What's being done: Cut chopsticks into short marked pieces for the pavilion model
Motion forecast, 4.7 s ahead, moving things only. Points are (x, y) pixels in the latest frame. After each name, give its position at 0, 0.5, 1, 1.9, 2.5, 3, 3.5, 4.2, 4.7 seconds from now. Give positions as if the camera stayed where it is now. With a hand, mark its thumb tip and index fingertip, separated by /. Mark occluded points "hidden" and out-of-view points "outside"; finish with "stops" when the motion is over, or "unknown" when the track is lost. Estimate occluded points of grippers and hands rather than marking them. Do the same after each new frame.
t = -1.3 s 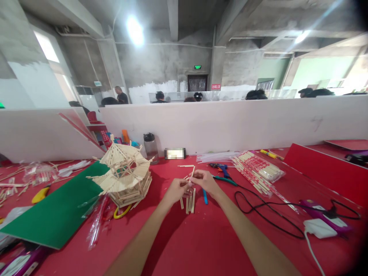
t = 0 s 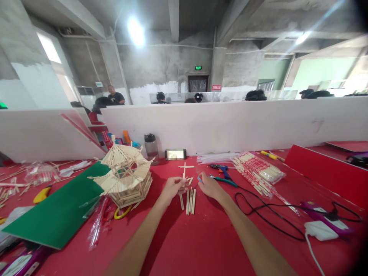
blue marker pen: (201, 182) (200, 180) (201, 180) (202, 182) (204, 183) (205, 181) (203, 176) (206, 171) (200, 177)
right hand: (201, 182)/(200, 177) (198, 178)/(198, 180) (199, 177)/(199, 178) (203, 182)/(202, 176) (205, 186)/(199, 176) (201, 169)/(198, 169) (200, 176)/(195, 167) (197, 172)/(198, 173) (195, 176)/(191, 176)

